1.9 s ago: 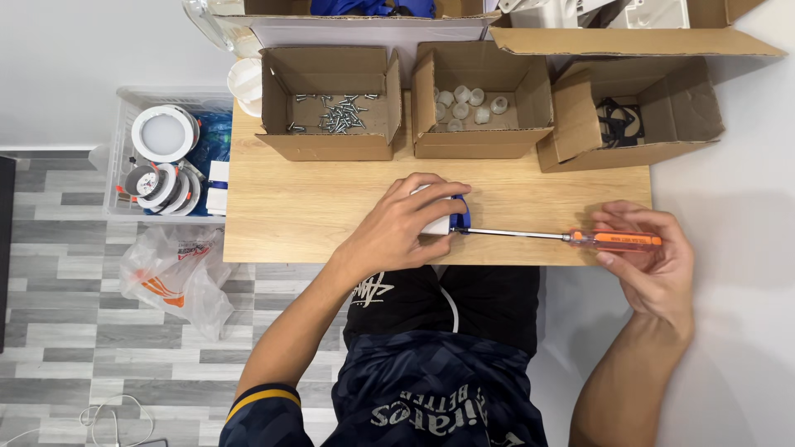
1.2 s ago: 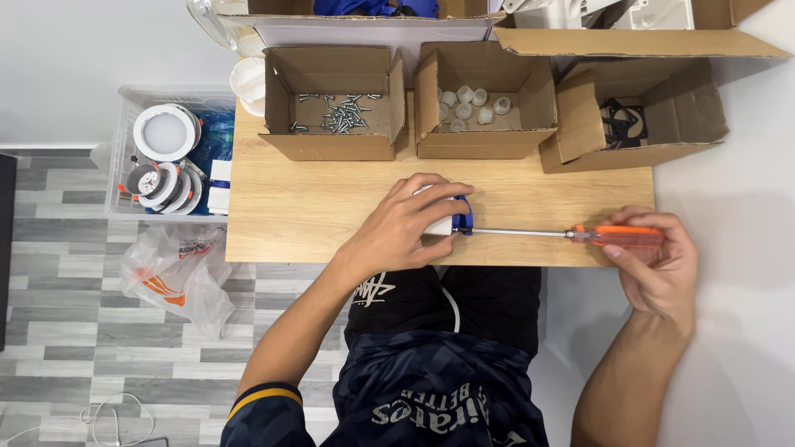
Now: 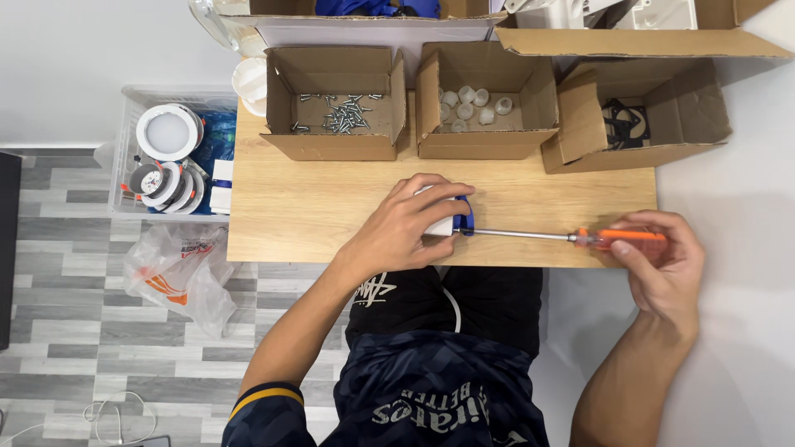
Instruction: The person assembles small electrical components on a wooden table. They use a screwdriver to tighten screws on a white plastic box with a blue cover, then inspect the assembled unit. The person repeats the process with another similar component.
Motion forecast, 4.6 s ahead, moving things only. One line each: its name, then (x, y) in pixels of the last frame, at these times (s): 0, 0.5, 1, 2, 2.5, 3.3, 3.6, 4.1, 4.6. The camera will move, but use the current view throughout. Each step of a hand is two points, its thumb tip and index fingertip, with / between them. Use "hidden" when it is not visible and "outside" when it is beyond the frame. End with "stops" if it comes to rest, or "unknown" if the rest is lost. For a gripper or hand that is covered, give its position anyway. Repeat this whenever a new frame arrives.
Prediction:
orange-handled screwdriver: (571, 237) (570, 244) (583, 246) (592, 226) (599, 215) (594, 234) (579, 246) (569, 243) (568, 245)
white plastic box: (437, 212) (436, 214) (437, 216) (439, 218) (439, 218) (439, 221) (441, 223) stops
left hand: (452, 234)/(466, 216) (455, 236)/(467, 216) (452, 237)/(466, 218) (425, 172)/(440, 181) (375, 102)/(374, 71) (454, 255)/(462, 195) (460, 241)/(462, 219) (465, 238)/(468, 217) (463, 241)/(472, 213)
right hand: (615, 247)/(632, 221) (637, 241)/(610, 234) (620, 267)/(652, 267) (629, 257)/(666, 255) (642, 249)/(669, 241) (675, 243)/(663, 238) (654, 249)/(647, 248) (638, 244)/(631, 244) (637, 244)/(629, 244)

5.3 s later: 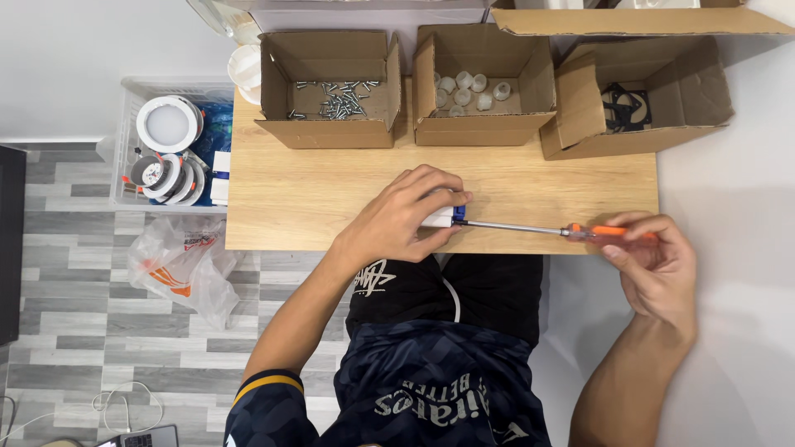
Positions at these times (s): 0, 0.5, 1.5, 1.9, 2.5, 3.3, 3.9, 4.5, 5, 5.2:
right hand: (609, 250)/(628, 243) (611, 227)/(609, 232) (609, 247)/(629, 234) (616, 223)/(599, 232) (606, 239)/(605, 219) (622, 223)/(603, 239) (608, 251)/(624, 210) (606, 258)/(640, 227) (616, 249)/(637, 233) (609, 262)/(636, 225)

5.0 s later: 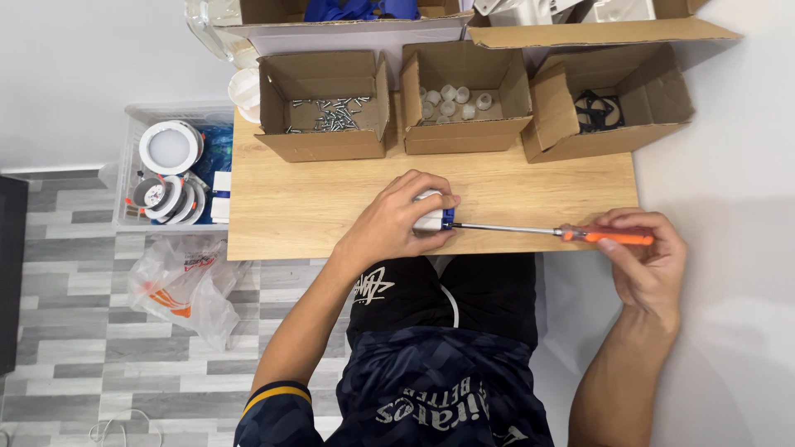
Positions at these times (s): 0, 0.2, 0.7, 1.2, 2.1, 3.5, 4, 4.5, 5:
orange-handled screwdriver: (556, 231) (554, 234) (552, 239) (553, 232) (534, 182) (518, 170) stops
white plastic box: (429, 214) (428, 215) (424, 217) (422, 211) (420, 196) (417, 193) (406, 190) (391, 182) (391, 182)
blue socket cover with flip lid: (448, 215) (447, 217) (445, 217) (443, 209) (447, 197) (439, 189) (448, 189) (469, 181) (498, 175)
black rubber gasket: hidden hidden hidden hidden hidden hidden (449, 188) (469, 181) (491, 169)
left hand: (457, 229)/(454, 205) (455, 230)/(453, 206) (452, 229)/(449, 206) (451, 222)/(448, 194) (378, 136)/(376, 139) (424, 209)/(422, 175) (411, 196)/(409, 168) (485, 203)/(463, 186) (495, 178)/(488, 179)
right hand: (601, 242)/(618, 226) (594, 254)/(616, 218) (592, 263)/(612, 240) (590, 256)/(606, 253) (572, 200)/(587, 191) (454, 202)/(463, 170) (451, 199)/(453, 175) (472, 198)/(473, 172) (493, 201)/(504, 172)

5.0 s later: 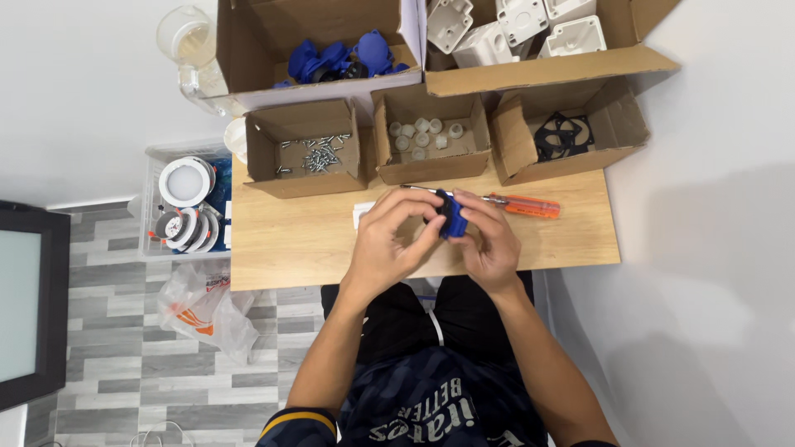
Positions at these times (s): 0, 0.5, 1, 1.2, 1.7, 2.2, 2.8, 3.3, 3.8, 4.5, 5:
orange-handled screwdriver: (489, 199) (489, 199) (489, 199) (489, 199) (481, 197) (503, 236) (524, 267) (522, 278) (528, 277) (522, 280) (514, 281)
blue socket cover with flip lid: (452, 214) (506, 233) (527, 229) (511, 204) (429, 216) (425, 224) (424, 228) (427, 236) stops
black rubber gasket: (441, 211) (525, 155) hidden hidden hidden hidden hidden hidden hidden hidden hidden
left hand: (446, 219)/(439, 220) (517, 157)/(510, 158) (541, 173)/(536, 148) (512, 226)/(515, 158) (453, 223)/(439, 196) (450, 225)/(435, 208) (445, 232)/(436, 213) (442, 241)/(440, 223) stops
right hand: (449, 237)/(460, 209) (521, 257)/(536, 235) (540, 254)/(568, 231) (519, 241)/(553, 215) (491, 213)/(500, 197) (513, 244)/(511, 226) (536, 277)/(540, 256) (533, 288)/(529, 266) (538, 286)/(547, 266) (531, 286)/(536, 269) (527, 289)/(526, 276)

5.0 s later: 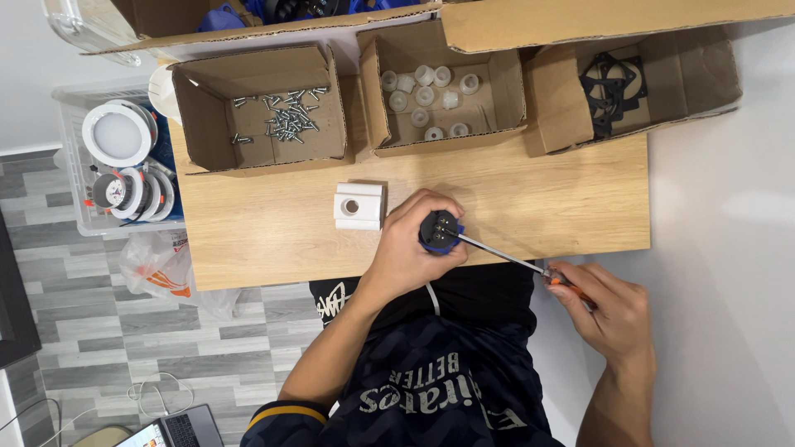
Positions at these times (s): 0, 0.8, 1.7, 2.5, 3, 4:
orange-handled screwdriver: (534, 268) (544, 270) (546, 267) (549, 272) (509, 210) (510, 210)
blue socket cover with flip lid: (440, 231) (441, 230) (442, 231) (439, 242) (388, 289) outside
left hand: (459, 241)/(459, 219) (466, 237)/(459, 216) (462, 245)/(460, 218) (467, 254)/(461, 228) (407, 314)/(408, 267) outside
right hand: (553, 284)/(552, 268) (554, 281)/(570, 269) (557, 274)/(575, 263) (556, 287)/(565, 269) (525, 220)/(529, 208) (410, 3)/outside

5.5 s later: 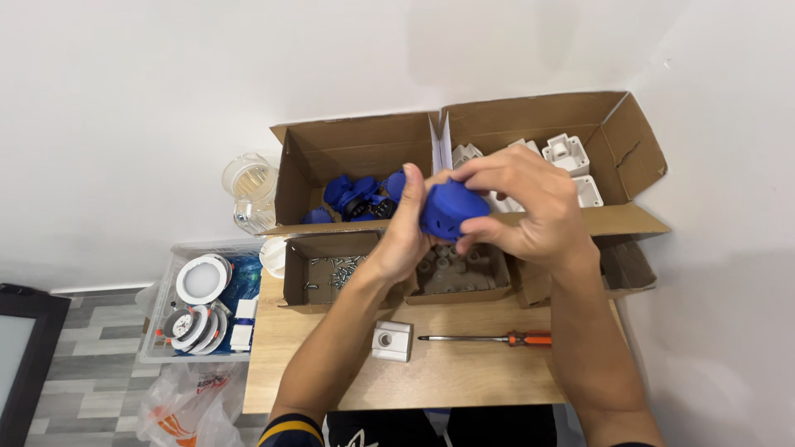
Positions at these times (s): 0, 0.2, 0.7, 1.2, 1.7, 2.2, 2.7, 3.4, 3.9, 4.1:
blue socket cover with flip lid: (452, 210) (442, 212) (434, 210) (438, 217) (458, 219) (444, 210) (441, 213) (425, 196) (436, 196) (448, 187)
left hand: (403, 167)/(481, 189) (394, 164)/(470, 183) (403, 172)/(463, 177) (415, 169)/(465, 173) (443, 182)/(485, 224) (413, 170)/(467, 181) (427, 177)/(475, 181) (459, 229)/(434, 152) (461, 226)/(445, 161) (458, 227)/(440, 159)
right hand: (454, 227)/(463, 190) (432, 246)/(454, 195) (422, 237)/(436, 199) (424, 242)/(437, 202) (504, 165)/(481, 182) (435, 235)/(451, 185) (435, 239)/(449, 192) (453, 219)/(456, 173) (469, 201)/(465, 179) (480, 196)/(483, 174)

